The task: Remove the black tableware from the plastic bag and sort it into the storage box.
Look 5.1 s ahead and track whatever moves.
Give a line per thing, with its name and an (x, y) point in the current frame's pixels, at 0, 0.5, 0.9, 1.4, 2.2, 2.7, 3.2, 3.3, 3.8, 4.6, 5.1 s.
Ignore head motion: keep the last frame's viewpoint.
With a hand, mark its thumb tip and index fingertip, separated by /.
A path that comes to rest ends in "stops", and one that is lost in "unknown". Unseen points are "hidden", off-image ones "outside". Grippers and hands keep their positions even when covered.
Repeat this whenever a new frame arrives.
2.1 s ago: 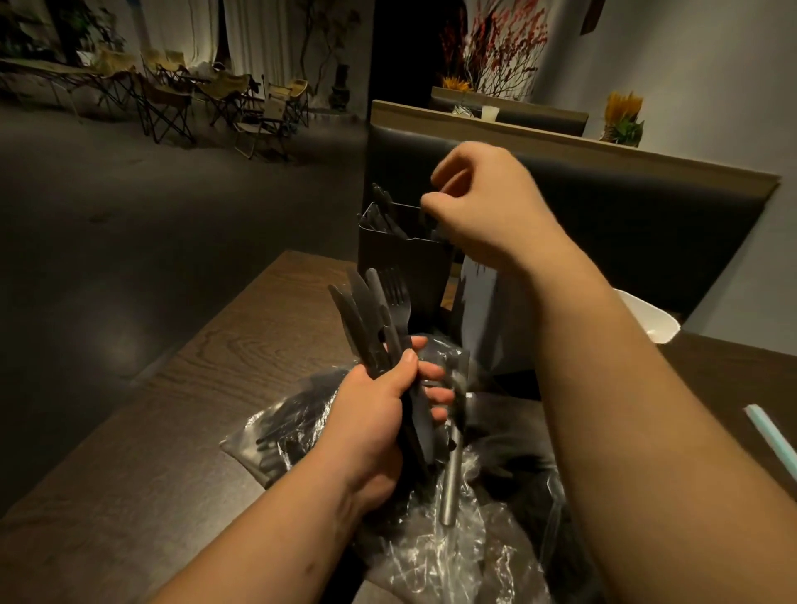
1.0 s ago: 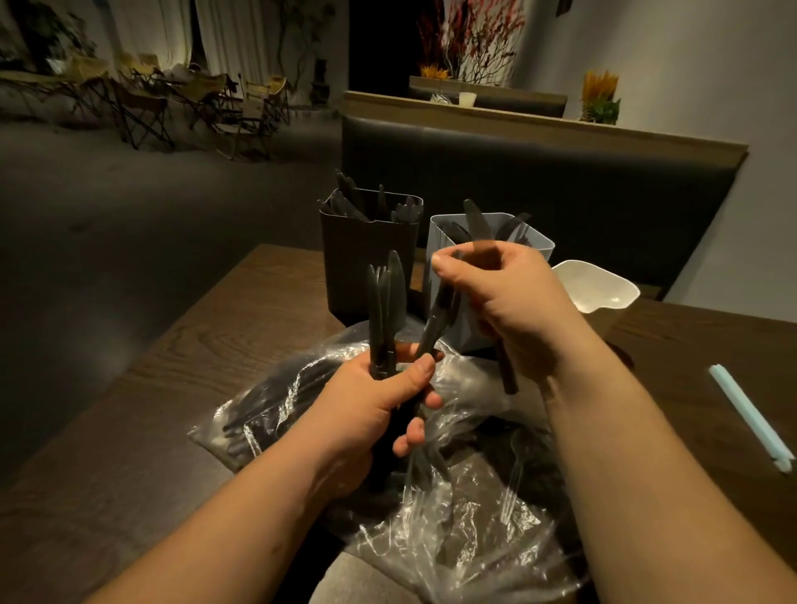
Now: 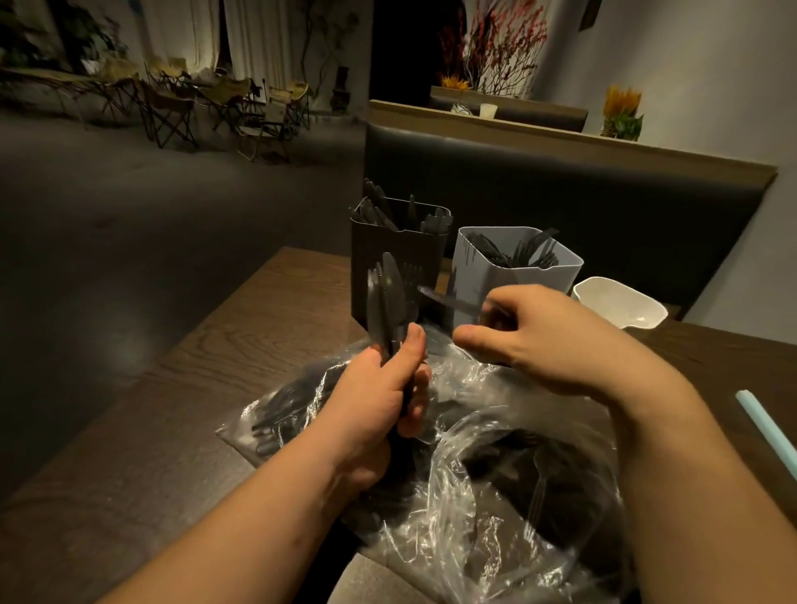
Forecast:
bunch of black plastic forks: (392, 349) (413, 352) (411, 354) (408, 356) (399, 348) (381, 342) (372, 336) (370, 335) (358, 333) stops
bunch of black plastic knives: (486, 315) (488, 333) (489, 344) (487, 326) (472, 327) (555, 283) (490, 345) (486, 344) (510, 269) (425, 177) (403, 210)
left hand: (432, 325)/(427, 358) (465, 372)/(443, 335) (411, 330)/(441, 364) (402, 323)/(455, 367) (415, 336)/(436, 354) (398, 336)/(412, 355) (386, 325)/(403, 342) (386, 324)/(401, 339) (385, 322)/(384, 335) (387, 321)/(384, 332) (390, 322)/(392, 333)
right hand: (444, 329)/(483, 339) (415, 310)/(421, 305) (428, 311)/(422, 308) (421, 309)/(422, 313) (430, 291)/(426, 312) (534, 224)/(527, 236) (443, 319)/(463, 329) (442, 317)/(461, 324) (505, 165)/(506, 218) (406, 154)/(429, 165) (401, 187)/(404, 171)

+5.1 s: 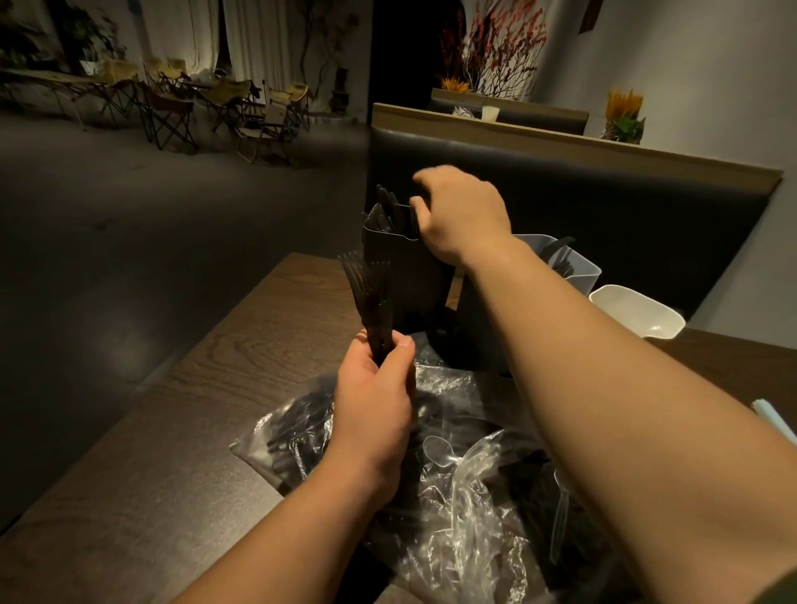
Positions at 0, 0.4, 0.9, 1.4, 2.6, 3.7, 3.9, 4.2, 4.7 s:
clear plastic bag: (446, 479) (446, 479) (446, 479) (446, 479) (446, 479) (475, 488) (478, 493) (478, 497) (487, 508)
bunch of black plastic forks: (380, 342) (392, 345) (436, 358) (431, 342) (579, 217) (569, 266) stops
clear plastic spoon: (560, 513) (560, 513) (560, 513) (560, 513) (560, 513) (551, 523) (547, 517) (530, 471) (539, 473)
left hand: (409, 335)/(412, 347) (410, 335)/(426, 352) (419, 336)/(463, 358) (434, 342)/(460, 364) (444, 359)/(454, 376) (464, 463)/(484, 445) (451, 450)/(455, 469) (456, 451)/(455, 465) (448, 449)/(459, 463)
right hand: (415, 194)/(417, 178) (408, 233)/(397, 234) (448, 289)/(445, 286) (448, 285)/(426, 286) (643, 169)/(634, 154) (554, 524)/(532, 512) (539, 516)/(543, 506) (539, 468)/(546, 470) (535, 497)/(555, 496)

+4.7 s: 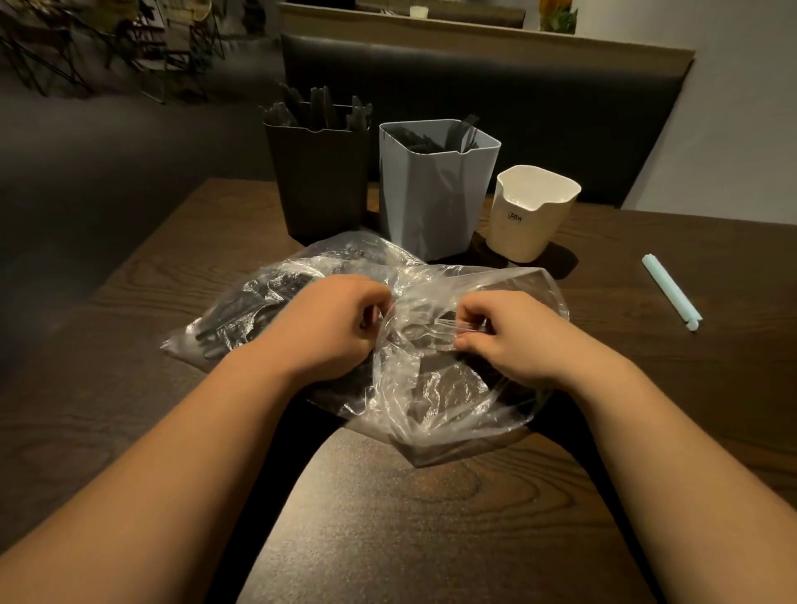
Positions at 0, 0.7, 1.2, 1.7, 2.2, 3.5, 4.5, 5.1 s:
clear plastic bag: (392, 344) (399, 353) (399, 353) (399, 353) (399, 353) (399, 353) (388, 314) (348, 292)
clear plastic spoon: (451, 326) (485, 323) (472, 295) (429, 290) (442, 323) (558, 178) hidden hidden
clear plastic spoon: hidden hidden (426, 271) (413, 284) (432, 317) (559, 177) hidden hidden
left hand: (371, 320)/(379, 326) (360, 289)/(388, 267) (432, 279)/(439, 256) (400, 282)/(430, 268) (425, 287)/(433, 284) (423, 286)/(434, 269) (395, 328)/(371, 290) (333, 328)/(314, 289)
right hand: (448, 346)/(463, 340) (480, 325)/(484, 324) (441, 332)/(442, 332) (451, 309)/(417, 282) (458, 329)/(445, 317) (593, 137)/(587, 130) (446, 336)/(426, 330) (378, 318)/(353, 278)

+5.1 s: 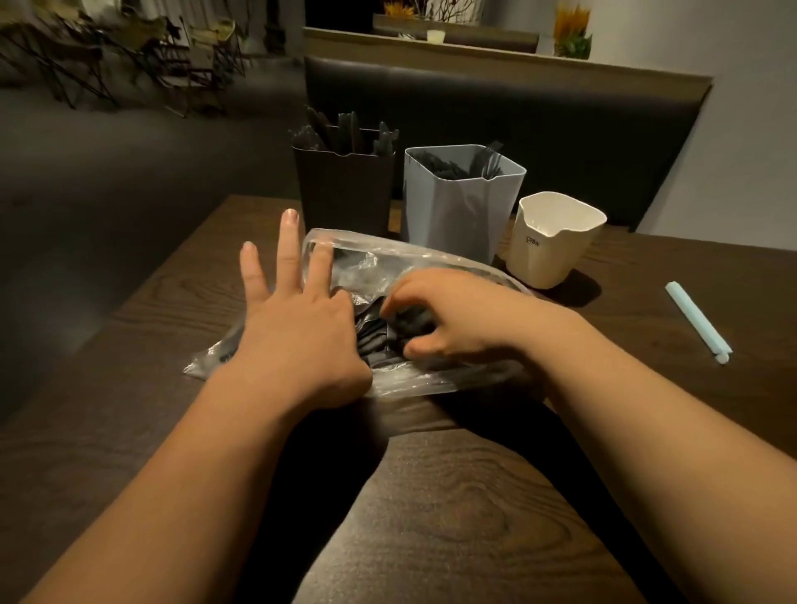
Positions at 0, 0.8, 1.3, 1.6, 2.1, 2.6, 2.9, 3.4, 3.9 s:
clear plastic bag: (374, 318) (382, 287) (418, 267) (421, 324) (427, 344) (412, 324) (412, 324) (418, 330) (439, 390)
large bunch of black cutlery: (374, 330) hidden hidden (431, 299) (426, 308) (490, 256) (509, 232) (518, 237) (480, 253)
left hand: (357, 353)/(338, 312) (377, 333)/(372, 240) (414, 306)/(418, 277) (405, 274)/(409, 282) (407, 253)/(394, 305) (371, 245)/(355, 300) (356, 232)/(344, 284) (359, 219)/(368, 223) (441, 163)/(462, 172)
right hand: (401, 343)/(377, 302) (384, 340)/(359, 318) (416, 336)/(409, 339) (422, 338)/(382, 305) (417, 343)/(374, 308) (462, 306)/(443, 275) (484, 280)/(462, 258) (489, 270)/(467, 250) (441, 281)/(425, 264)

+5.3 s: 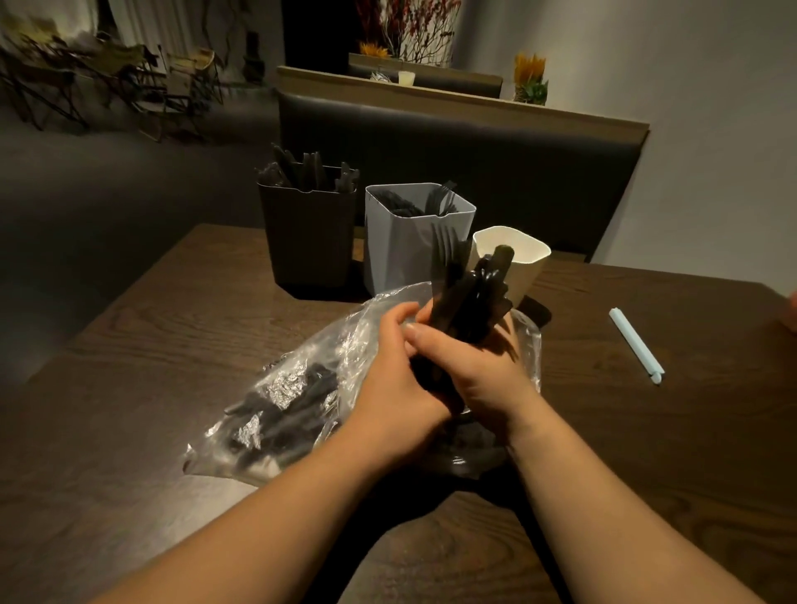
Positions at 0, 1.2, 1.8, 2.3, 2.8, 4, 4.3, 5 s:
large bunch of black cutlery: (458, 318) (319, 282) (352, 315) (358, 305) (364, 311) (369, 314) (362, 312) (316, 297)
clear plastic spoon: hidden (404, 379) (427, 353) (444, 332) (491, 333) (505, 250) hidden hidden
black plastic knife: hidden hidden hidden hidden hidden hidden (374, 257) (352, 243)
black plastic fork: hidden hidden hidden hidden hidden hidden (312, 258) (253, 264)
left hand: (474, 396)/(426, 306) (364, 271)/(378, 279) (392, 318)/(395, 319) (397, 317)/(403, 320) (403, 325)/(406, 326) (407, 329)/(411, 327) (404, 322)/(409, 322) (361, 288)/(371, 304)
right hand: (409, 325)/(408, 321) (407, 383)/(412, 372) (447, 425)/(441, 398) (474, 319)/(467, 315) (487, 332)/(478, 326) (507, 236)/(513, 239) (431, 230)/(437, 243) (406, 279)/(411, 278)

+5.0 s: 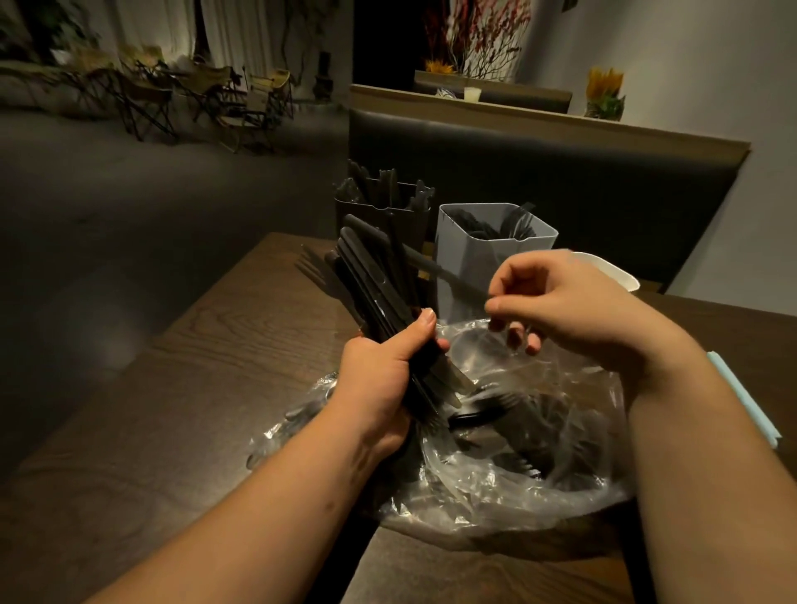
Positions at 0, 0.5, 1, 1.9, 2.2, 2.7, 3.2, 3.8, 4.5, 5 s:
large bunch of black cutlery: (389, 318) (378, 313) (403, 316) (443, 343) (445, 349) (430, 334) (441, 335) (436, 339) (438, 350) (416, 330)
black plastic knife: (430, 265) (473, 159) (421, 177) hidden hidden hidden hidden hidden hidden hidden
black plastic fork: (330, 280) (315, 284) (342, 266) (425, 296) (481, 225) (594, 171) (515, 224) hidden hidden hidden
black plastic knife: hidden hidden hidden hidden hidden (387, 270) (400, 265) (405, 268) (456, 237) (437, 131)
left hand: (437, 313)/(442, 328) (429, 306)/(437, 319) (442, 317)/(447, 327) (478, 369)/(472, 357) (474, 367)/(467, 356) (471, 341)/(463, 342) (479, 351)/(470, 337) (476, 353)/(473, 339) (471, 356)/(467, 344) (459, 337)/(444, 324)
right hand: (484, 306)/(490, 306) (498, 143)/(529, 117) (424, 178)/(412, 128) (394, 222)/(401, 234) (525, 149)/(519, 142) (680, 121)/(679, 109) (532, 227)/(517, 204) (390, 250)/(410, 240) (477, 174)/(471, 168) (474, 83)/(510, 47)

